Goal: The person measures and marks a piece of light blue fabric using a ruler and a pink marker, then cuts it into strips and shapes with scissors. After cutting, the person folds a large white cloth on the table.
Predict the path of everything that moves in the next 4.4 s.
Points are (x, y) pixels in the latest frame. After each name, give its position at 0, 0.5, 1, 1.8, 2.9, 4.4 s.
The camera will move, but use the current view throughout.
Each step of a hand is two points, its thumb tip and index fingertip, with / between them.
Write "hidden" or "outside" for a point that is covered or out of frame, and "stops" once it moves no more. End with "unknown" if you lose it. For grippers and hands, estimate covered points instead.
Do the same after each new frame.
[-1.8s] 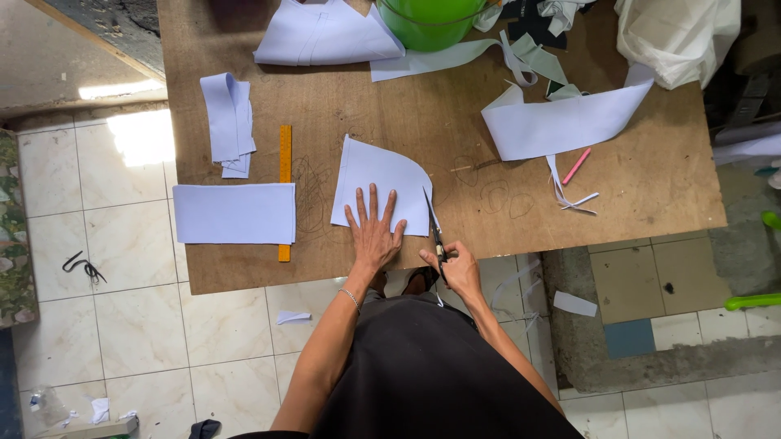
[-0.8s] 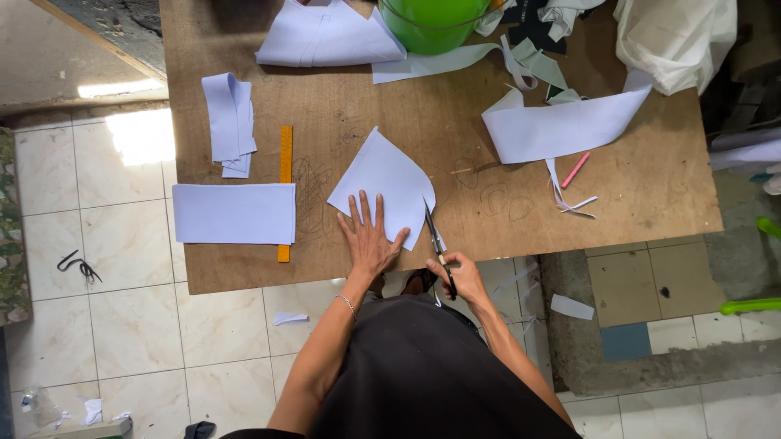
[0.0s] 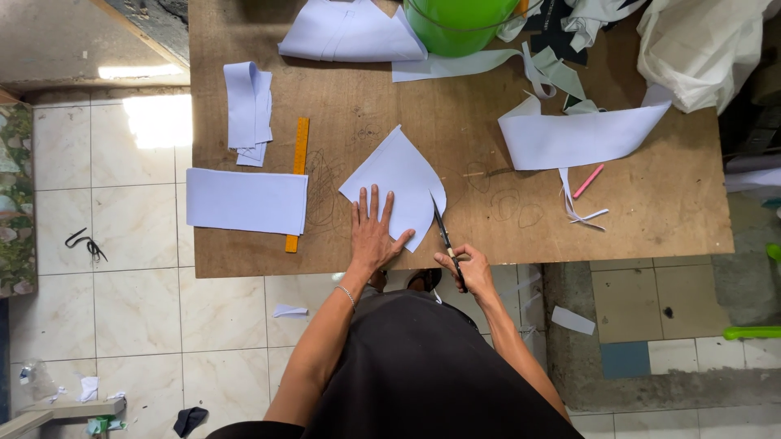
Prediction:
black scissors: (445, 240) (446, 249) (444, 235) (430, 204) (422, 184) (492, 166)
light blue fabric piece with rounded corner: (395, 188) (396, 191) (395, 191) (395, 191) (390, 186) (409, 174)
left hand: (416, 231)/(392, 193) (408, 237)/(389, 190) (408, 239)/(380, 187) (408, 239)/(378, 187) (401, 228)/(372, 181) (357, 173)/(345, 166)
right hand: (435, 257)/(449, 259) (435, 268)/(451, 266) (435, 256)/(449, 253) (416, 219)/(435, 217) (406, 202)/(423, 196) (493, 198)/(500, 172)

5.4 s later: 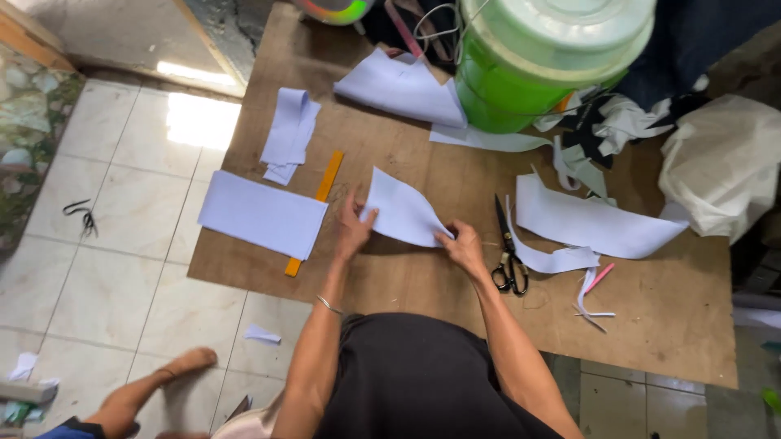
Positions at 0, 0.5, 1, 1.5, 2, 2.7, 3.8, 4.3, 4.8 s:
light blue fabric piece with rounded corner: (403, 212) (282, 218) (273, 214) stops
large tapered light blue fabric panel: (399, 90) (399, 90) (405, 88) (418, 97) (441, 173) (425, 185) (391, 76) (399, 100) (399, 100)
left hand: (376, 210)/(354, 190) (272, 210)/(239, 190) (389, 97)/(367, 74) (381, 94)/(375, 74) (432, 174)/(410, 142) (396, 183)/(364, 150) (412, 80)/(396, 90) (428, 190)/(405, 161) (426, 204)/(410, 172)
right hand: (434, 234)/(442, 228) (357, 253)/(362, 246) (486, 278)/(485, 278) (487, 269)/(485, 279) (491, 265)/(490, 280) (530, 245)/(532, 245) (480, 222)/(489, 215) outside outside

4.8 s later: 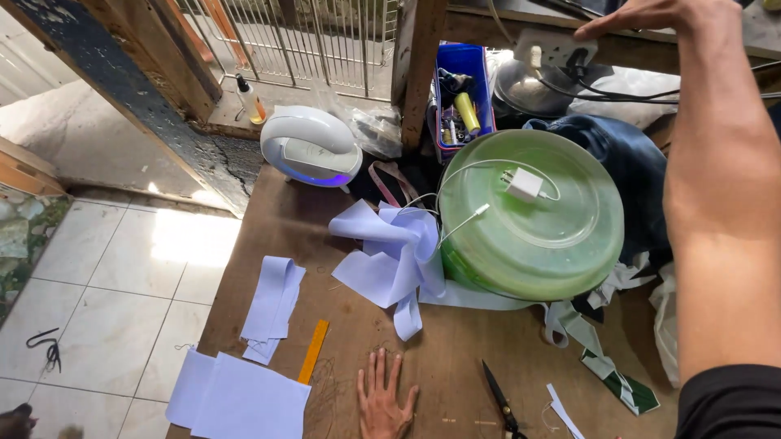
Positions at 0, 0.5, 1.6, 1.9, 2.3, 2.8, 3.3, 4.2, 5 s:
black scissors: (506, 413) (506, 413) (506, 413) (506, 413) (506, 413) (506, 413) (554, 380) (593, 306) (573, 305)
large white cloth: (664, 320) (664, 320) (664, 320) (664, 320) (664, 320) (749, 327) (766, 338) (773, 349) outside
pink marker: outside outside outside outside outside outside outside (580, 378) (580, 378)
thin light blue fabric trimmings: (563, 412) (563, 412) (563, 412) (563, 412) (563, 412) (563, 412) (571, 414) (613, 384) (613, 384)
left hand: (416, 385)/(398, 354) (415, 384)/(396, 352) (414, 385)/(396, 353) (413, 386)/(396, 355) (416, 389)/(400, 357) outside/(533, 422) (558, 433)/(578, 402) (617, 346)/(600, 328) (419, 435)/(393, 416)
right hand: (579, 42)/(624, 0) (557, 55)/(601, 22) unknown

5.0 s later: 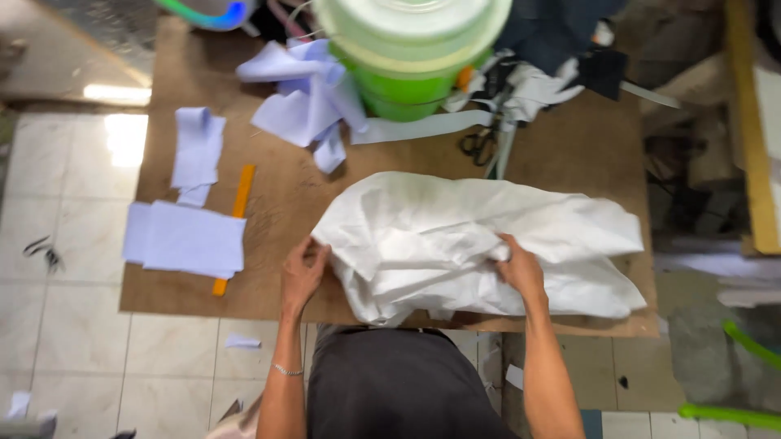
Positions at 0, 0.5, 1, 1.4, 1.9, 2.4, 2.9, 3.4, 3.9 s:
light blue fabric piece with rounded corner: (194, 239) (193, 215) (170, 138) (177, 106) stops
large white cloth: (470, 248) (478, 262) (488, 282) (387, 227) (332, 209) (327, 213) (322, 215) (356, 243) (387, 248)
rectangular light blue fabric piece: (137, 233) (144, 229) (148, 150) (164, 133) stops
bunch of folded light blue fabric strips: (198, 151) (198, 151) (195, 100) (204, 57) stops
orange ruler: (239, 212) (239, 212) (223, 109) (214, 129) stops
pink marker: (512, 212) (512, 212) (512, 212) (512, 212) (512, 212) (547, 215) (554, 223) stops
dark green and pale fabric strip: (500, 152) (500, 152) (500, 152) (500, 152) (500, 152) (525, 191) (497, 251) stops
left hand: (328, 245)/(311, 239) (228, 246)/(210, 228) (214, 152)/(199, 134) (229, 153)/(244, 144) (230, 208)/(211, 185) (338, 377)/(331, 342) (276, 209)/(238, 182) (380, 324)/(391, 307) (373, 274)/(348, 219)

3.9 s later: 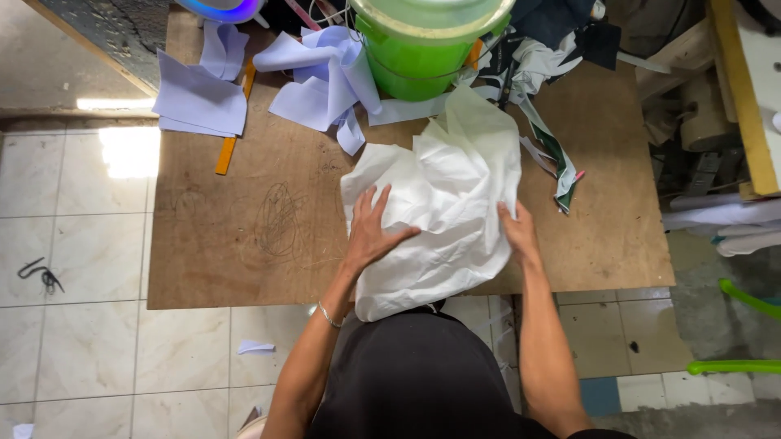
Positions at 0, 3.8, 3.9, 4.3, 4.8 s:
large white cloth: (433, 207) (375, 124) (378, 135) (422, 186) (456, 197)
left hand: (421, 234)/(388, 187) (5, 124)/outside (69, 154)/(49, 184) (263, 272)/(258, 288) (286, 263)/(287, 256)

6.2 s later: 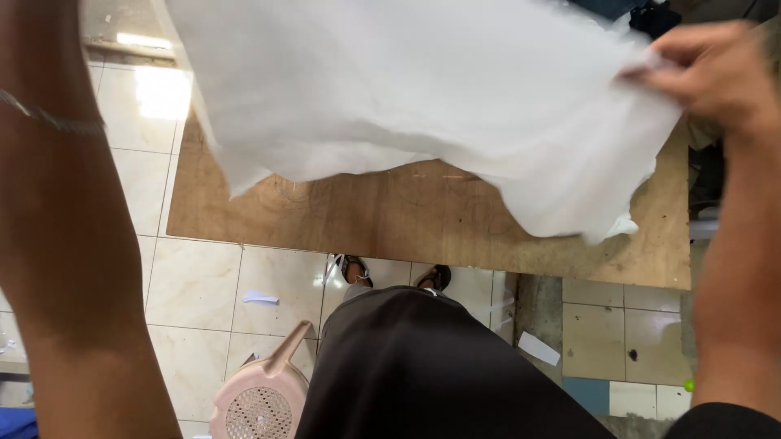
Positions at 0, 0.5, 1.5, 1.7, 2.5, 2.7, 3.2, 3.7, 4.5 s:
large white cloth: (421, 98) (376, 122) (462, 164) (434, 164) (452, 163) (469, 165) (467, 162) (462, 155) (469, 83)
right hand: (618, 77)/(660, 84) (741, 256)/(742, 235) (564, 272)/(569, 265) (556, 263)/(565, 263) (544, 259)/(580, 231) (578, 230)/(601, 210) (447, 140)/(438, 126) (492, 181)/(485, 158) (585, 110)/(612, 78)

